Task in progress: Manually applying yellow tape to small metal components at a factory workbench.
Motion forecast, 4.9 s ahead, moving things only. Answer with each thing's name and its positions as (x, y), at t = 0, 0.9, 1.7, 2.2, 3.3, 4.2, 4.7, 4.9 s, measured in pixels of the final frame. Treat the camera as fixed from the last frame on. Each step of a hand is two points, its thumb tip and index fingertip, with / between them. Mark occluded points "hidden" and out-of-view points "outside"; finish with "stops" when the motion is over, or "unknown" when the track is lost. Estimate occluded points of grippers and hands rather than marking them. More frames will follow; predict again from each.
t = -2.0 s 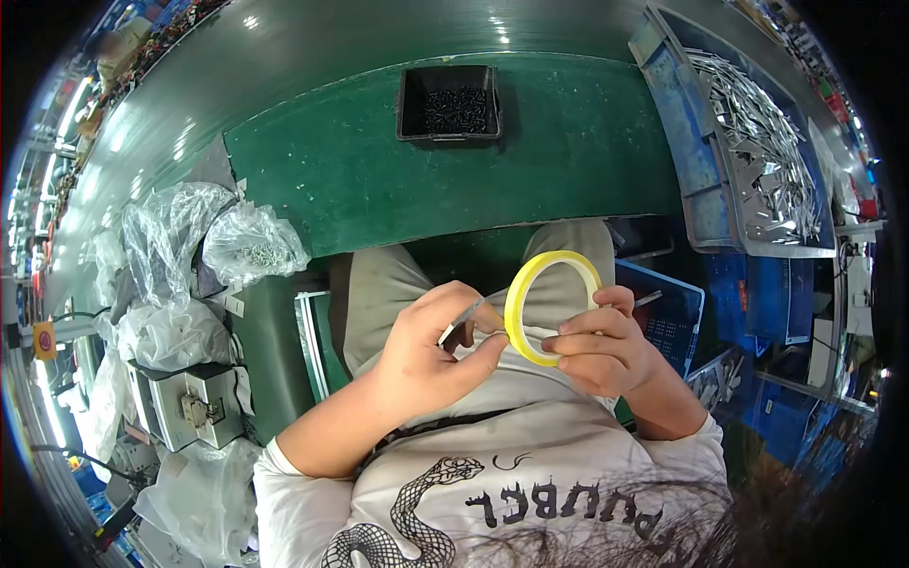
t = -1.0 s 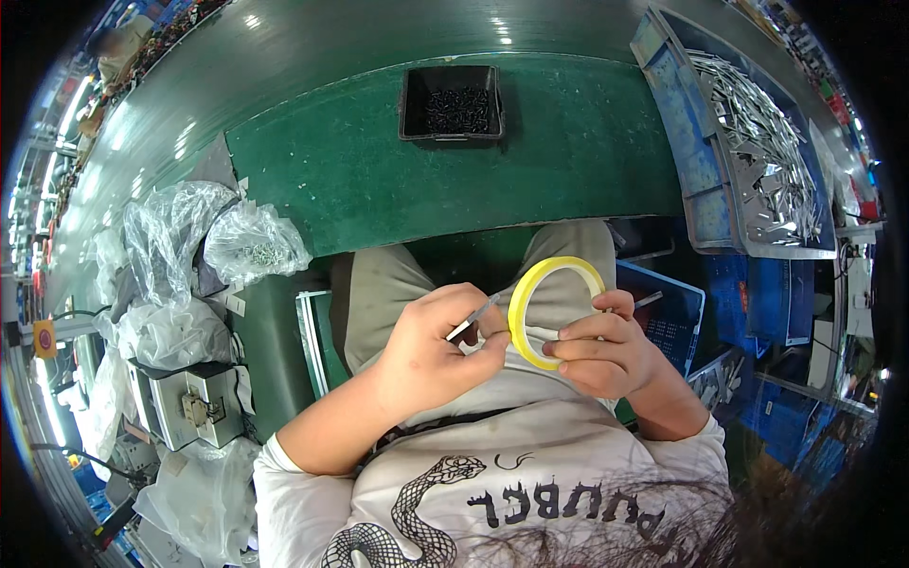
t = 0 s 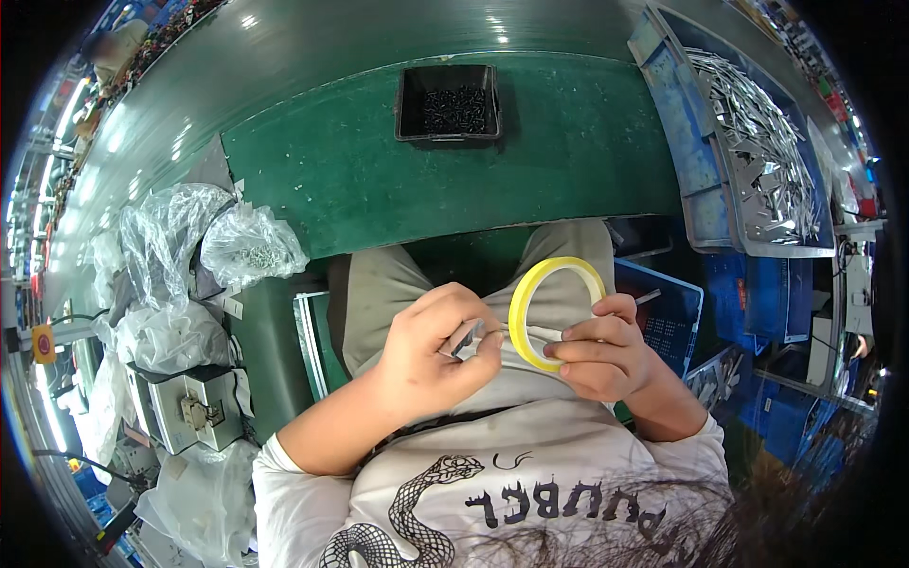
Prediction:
yellow tape roll: (558, 314) (559, 316) (558, 318) (554, 314) (556, 313) (536, 342) (518, 347) (515, 346)
flat silver metal strip: (466, 339) (477, 342) (486, 350) (482, 347) (502, 346) (496, 310) (491, 313) (488, 311)
left hand: (490, 336)/(485, 331) (499, 343)/(496, 336) (495, 347)/(498, 338) (490, 345)/(490, 338) (496, 340)/(497, 320) (493, 347)/(489, 344) stops
right hand: (559, 367)/(565, 369) (563, 361)/(568, 370) (559, 367)/(566, 371) (557, 362)/(563, 369) (557, 361)/(560, 368) (517, 353)/(510, 312) (525, 349)/(522, 347) (522, 349)/(513, 346)

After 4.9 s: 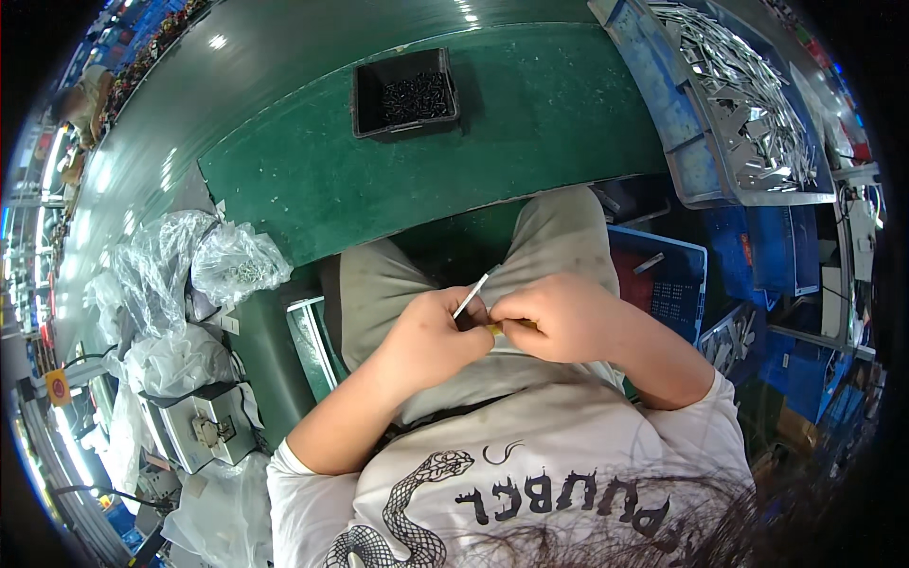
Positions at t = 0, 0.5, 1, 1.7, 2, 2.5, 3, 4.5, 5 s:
yellow tape roll: (504, 328) (516, 281) (520, 275) (527, 271) (536, 281) (523, 279) (539, 294) (531, 271) (531, 268)
flat silver metal strip: (472, 295) (476, 281) (490, 288) (495, 275) (482, 284) (473, 280) (481, 288) (476, 306) (465, 313)
left hand: (479, 337)/(476, 334) (472, 292)/(477, 290) (488, 306)/(485, 299) (489, 302)/(488, 289) (479, 304)/(476, 293) (477, 294)/(463, 288) (498, 295)/(472, 315) (495, 322)/(478, 315) (484, 315)/(465, 284)
right hand: (512, 330)/(502, 327) (522, 297)/(522, 287) (523, 287)/(525, 281) (522, 285)/(527, 275) (510, 284)/(513, 273) (501, 287)/(502, 261) (517, 303)/(518, 271) (506, 325)/(537, 307) (499, 324)/(534, 304)

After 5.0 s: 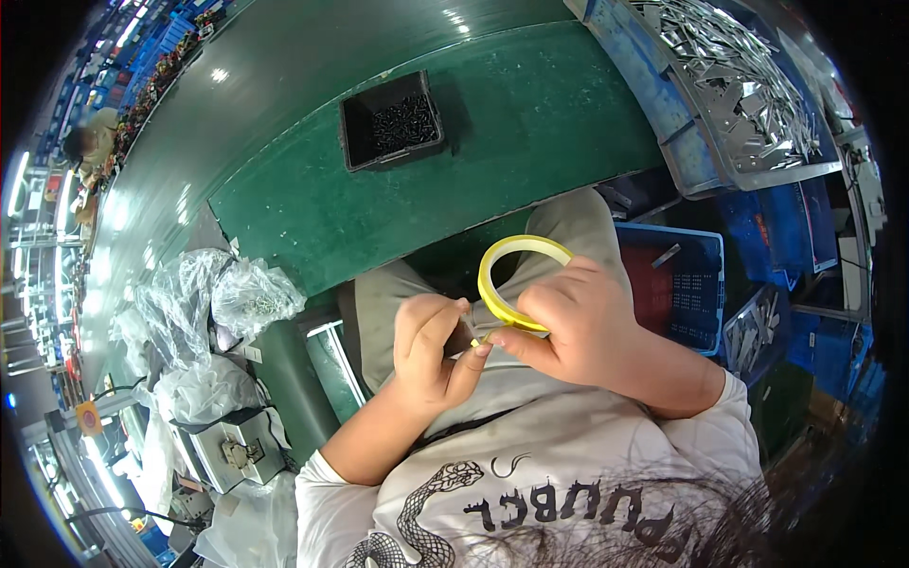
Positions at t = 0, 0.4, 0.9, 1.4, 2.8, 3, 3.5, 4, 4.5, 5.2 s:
flat silver metal strip: (466, 332) (473, 341) (473, 347) (481, 352) (484, 355) (483, 348) (478, 328) (469, 316) (472, 325) (476, 347)
left hand: (485, 332)/(463, 305) (490, 343)/(479, 309) (490, 348)/(481, 313) (495, 359)/(483, 321) (496, 365)/(498, 330) (489, 355)/(492, 327) (482, 334)/(482, 313) (471, 317)/(472, 297) (475, 327)/(476, 306) (481, 353)/(483, 329)

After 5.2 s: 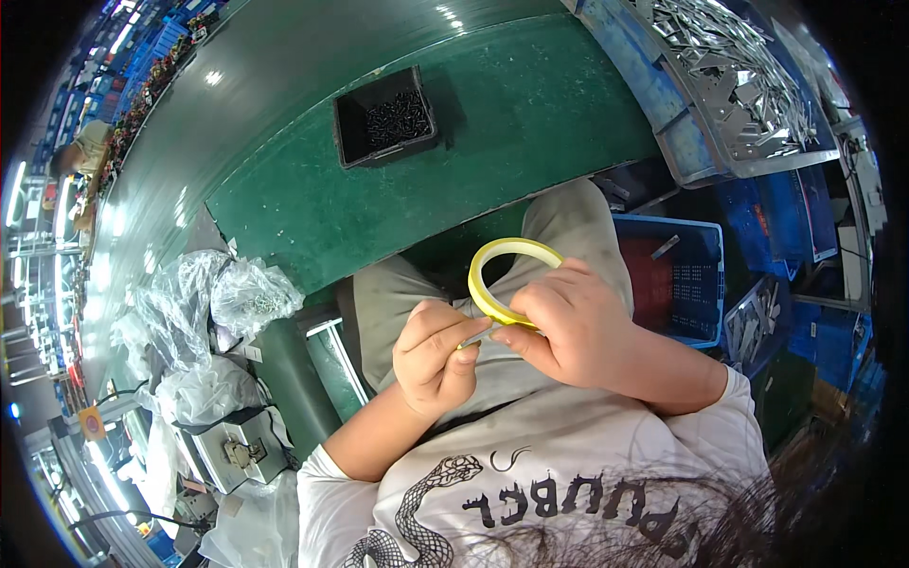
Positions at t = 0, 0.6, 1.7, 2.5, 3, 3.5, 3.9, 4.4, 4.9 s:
yellow tape roll: (518, 283) (515, 281) (521, 275) (525, 263) (520, 263) (519, 265) (522, 264) (524, 264) (536, 261)
flat silver metal strip: (473, 339) (479, 343) (484, 327) (483, 324) (481, 326) (485, 333) (481, 331) (480, 329) (475, 321)
left hand: (478, 346)/(480, 321) (473, 339)/(472, 333) (494, 339)/(484, 309) (494, 343)/(491, 305) (491, 344)/(489, 309) (491, 347)/(494, 311) (489, 347)/(487, 310) (490, 346)/(486, 308) (491, 332)/(470, 299)
right hand: (500, 337)/(520, 313) (508, 339)/(520, 316) (510, 329)/(522, 305) (513, 316)/(518, 292) (512, 317)/(513, 290) (510, 319)/(513, 294) (515, 318)/(518, 293) (515, 318)/(519, 293) (520, 310)/(531, 290)

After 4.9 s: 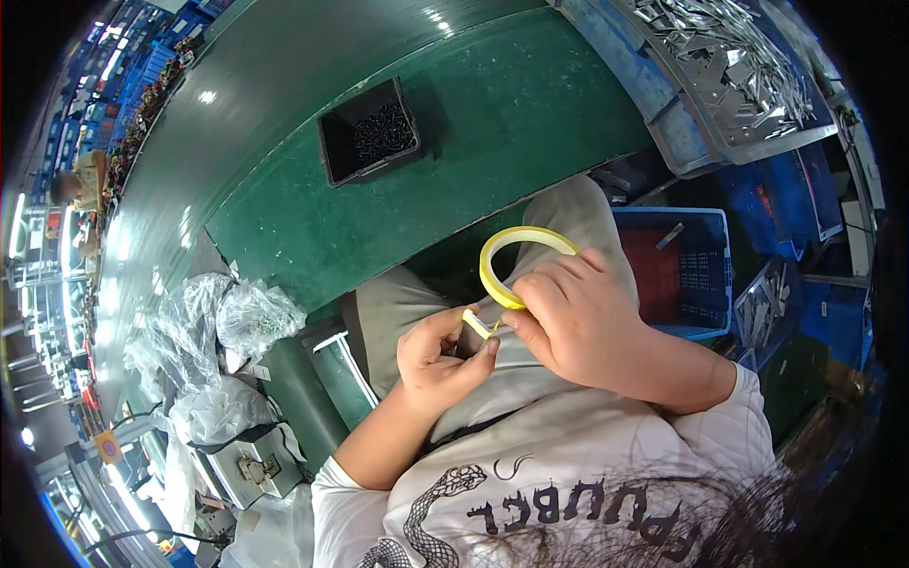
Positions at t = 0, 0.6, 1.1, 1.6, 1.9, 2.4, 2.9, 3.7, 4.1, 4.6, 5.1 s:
yellow tape roll: (530, 268) (522, 279) (521, 277) (521, 277) (524, 279) (519, 276) (516, 272) (518, 257) (510, 261) (514, 241) (461, 156)
flat silver metal strip: (474, 331) (478, 340) (478, 339) (472, 340) (473, 342) (479, 336) (479, 338) (474, 319) (482, 331) (485, 323) (423, 239)
left hand: (492, 340)/(467, 310) (492, 350)/(477, 315) (491, 350)/(479, 310) (487, 347)/(469, 315) (487, 339)/(465, 317) (492, 347)/(482, 304) (487, 346)/(477, 302) (479, 319)/(482, 317) (469, 311)/(482, 317) (462, 291)/(487, 288) (426, 164)/(429, 189)
right hand: (516, 319)/(526, 299) (511, 327)/(520, 306) (512, 325)/(518, 302) (515, 325)/(517, 301) (518, 326)/(522, 302) (510, 324)/(515, 300) (504, 324)/(509, 297) (498, 303)/(513, 285) (498, 308)/(508, 283) (502, 280)/(512, 263) (451, 166)/(472, 158)

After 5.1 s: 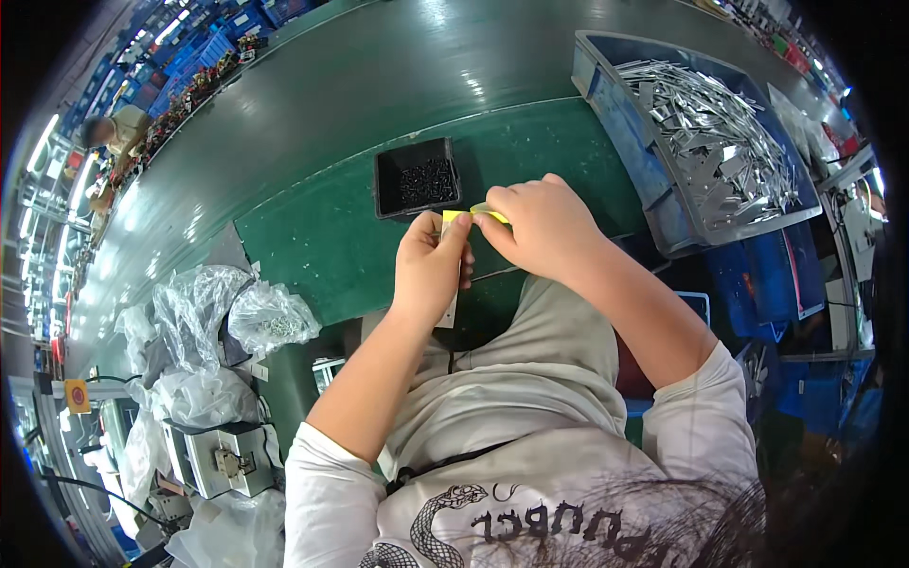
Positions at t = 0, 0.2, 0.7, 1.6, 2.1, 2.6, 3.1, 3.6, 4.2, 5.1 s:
yellow tape roll: (496, 214) (494, 186) (475, 160) (512, 152) (520, 164) stops
flat silver metal strip: (450, 277) (441, 260) (434, 238) (437, 221) (448, 319) (459, 331) (637, 336) hidden hidden hidden
flat silver metal strip: hidden hidden hidden hidden hidden hidden hidden hidden (717, 192) (437, 334)
left hand: (466, 215)/(463, 236) (459, 185)/(453, 206) (449, 163)/(436, 174) (435, 156)/(426, 174) (428, 246)/(441, 259) (422, 273)/(457, 285) (458, 296)/(456, 299) (459, 326)/(453, 320) (462, 329)/(458, 322) (461, 333)/(471, 352)
right hand: (486, 221)/(503, 218) (477, 188)/(498, 186) (467, 163)/(482, 165) (503, 168)/(514, 160) (490, 310)/(488, 286) (462, 377)/(471, 380) (641, 358)/(642, 353) (717, 184)/(726, 191) (718, 158)/(724, 154) (516, 191)/(521, 175)

